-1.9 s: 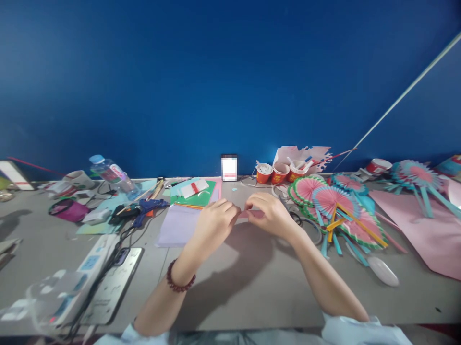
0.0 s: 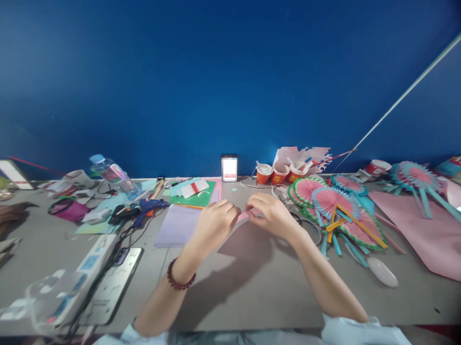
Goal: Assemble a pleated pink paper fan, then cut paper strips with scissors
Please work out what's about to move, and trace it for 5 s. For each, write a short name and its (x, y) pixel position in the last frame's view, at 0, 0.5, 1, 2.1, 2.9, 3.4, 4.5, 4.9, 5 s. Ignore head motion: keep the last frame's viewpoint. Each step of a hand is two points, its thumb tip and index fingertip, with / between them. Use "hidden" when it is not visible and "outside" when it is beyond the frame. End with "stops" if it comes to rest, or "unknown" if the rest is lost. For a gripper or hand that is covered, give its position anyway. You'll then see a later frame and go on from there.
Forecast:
pink paper sheet: (241, 218) (240, 218) (232, 209) (243, 214) (244, 214) (245, 207) (256, 226) stops
left hand: (238, 213)/(238, 218) (232, 210)/(235, 215) (221, 203)/(225, 209) (228, 209)/(232, 211) (226, 208)/(230, 209) (215, 203)/(218, 203) (254, 216)/(256, 216) (246, 206)/(246, 206) (247, 207)/(248, 207)
right hand: (251, 211)/(249, 214) (259, 207)/(256, 208) (275, 193)/(272, 195) (249, 206)/(248, 210) (251, 205)/(252, 209) (268, 196)/(266, 199) (263, 203)/(258, 197) (254, 194)/(251, 179) (251, 195)/(247, 184)

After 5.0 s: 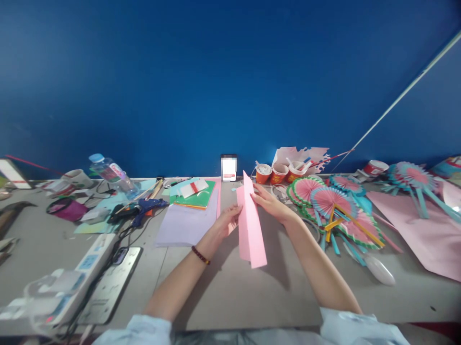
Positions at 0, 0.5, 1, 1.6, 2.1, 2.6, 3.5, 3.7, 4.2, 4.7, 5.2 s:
pink paper sheet: (251, 223) (245, 220) (240, 213) (242, 227) (241, 227) (240, 228) (241, 222) (241, 223) (241, 222) (243, 216) (254, 215)
left hand: (245, 206)/(246, 206) (241, 201)/(240, 205) (210, 198)/(203, 185) (234, 210)/(236, 201) (234, 211)/(235, 202) (234, 211)/(235, 201) (234, 215)/(236, 204) (234, 215)/(235, 204) (232, 216)/(235, 206) (233, 214)/(233, 203) (233, 214)/(231, 202)
right hand: (250, 194)/(245, 183) (254, 193)/(251, 185) (267, 192)/(270, 181) (247, 205)/(243, 196) (243, 211)/(239, 200) (243, 211)/(240, 200) (243, 212)/(244, 200) unknown

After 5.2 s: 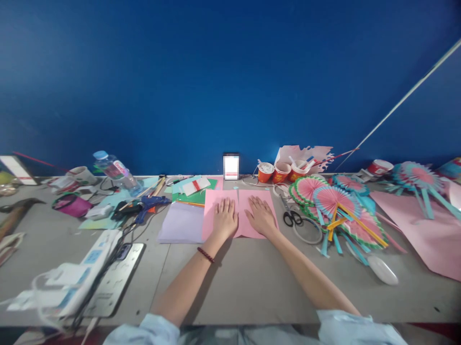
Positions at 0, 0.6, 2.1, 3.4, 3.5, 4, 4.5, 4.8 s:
pink paper sheet: (256, 214) (256, 210) (257, 206) (259, 215) (259, 216) (265, 221) stops
pink paper half sheet: (220, 214) (220, 210) (220, 206) (221, 215) (222, 216) (230, 212) (254, 203) (235, 224)
left hand: (235, 212)/(233, 201) (236, 212)/(235, 201) (236, 213)/(235, 201) (210, 215)/(209, 203) (207, 213)/(213, 201) (217, 209)/(211, 193) (202, 209)/(206, 206) (200, 201)/(201, 201)
right hand: (247, 210)/(249, 199) (246, 210)/(246, 200) (245, 211)/(247, 199) (245, 211)/(244, 207) (245, 210)/(243, 203) (248, 205)/(246, 200) (256, 199)/(252, 200) (244, 210)/(243, 207)

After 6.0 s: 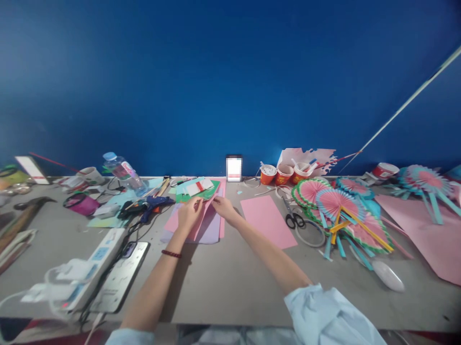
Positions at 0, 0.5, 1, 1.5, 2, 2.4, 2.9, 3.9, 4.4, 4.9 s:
light blue paper piece: (188, 186) (188, 186) (188, 186) (188, 186) (188, 186) (188, 186) (191, 185) (187, 168) (225, 197) (225, 202)
green paper strip: hidden hidden hidden hidden hidden hidden hidden (170, 169) (209, 200) (210, 210)
left hand: (202, 201)/(203, 201) (206, 207)/(208, 206) (212, 213)/(213, 209) (212, 214)/(214, 209) (208, 209)/(209, 205) (180, 191)/(177, 187) (186, 188)/(183, 183) (169, 172)/(167, 171) (209, 201)/(205, 198) (209, 206)/(206, 205)
right hand: (213, 201)/(210, 201) (218, 209)/(218, 210) (213, 228)/(213, 211) (212, 230)/(212, 212) (212, 228)/(213, 211) (213, 226)/(214, 210) (213, 225)/(214, 210) (215, 225)/(214, 211) (224, 203)/(222, 205) (227, 203)/(227, 201)

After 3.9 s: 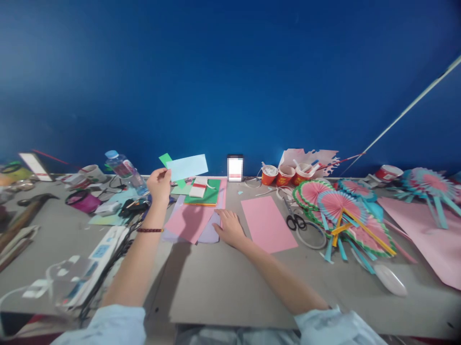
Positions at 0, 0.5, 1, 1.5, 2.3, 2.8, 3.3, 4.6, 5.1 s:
light blue paper piece: (187, 167) (225, 196) (225, 201) (213, 202) stops
green paper strip: (171, 168) (209, 199) (210, 210) (205, 210) (210, 214) (230, 223) (227, 219) (232, 220) (232, 224)
left hand: (169, 171)/(168, 170) (209, 200)/(205, 198) (209, 206)/(206, 205) (201, 204)/(201, 205) unknown
right hand: (215, 224)/(214, 211) (224, 203)/(222, 205) (227, 203)/(228, 200) (217, 203)/(218, 200) (213, 210)/(214, 211) (233, 233)/(236, 233) (234, 250)/(233, 225) (233, 252)/(231, 226) (238, 247)/(237, 222)

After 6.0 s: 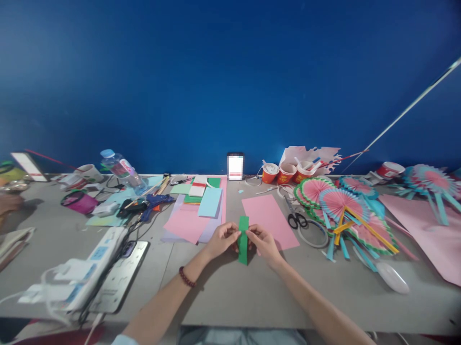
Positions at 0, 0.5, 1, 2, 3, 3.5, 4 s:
green paper strip: (243, 241) (245, 237) (245, 238) (246, 239) (247, 238) (209, 209) (205, 211)
pale green paper piece: (181, 189) (181, 189) (183, 189) (209, 201) stops
left hand: (243, 233)/(238, 235) (206, 204)/(207, 204) (182, 192)/(188, 186) (205, 202)/(203, 205) (248, 230)/(244, 236) (208, 206)/(207, 210) (204, 208)/(201, 201)

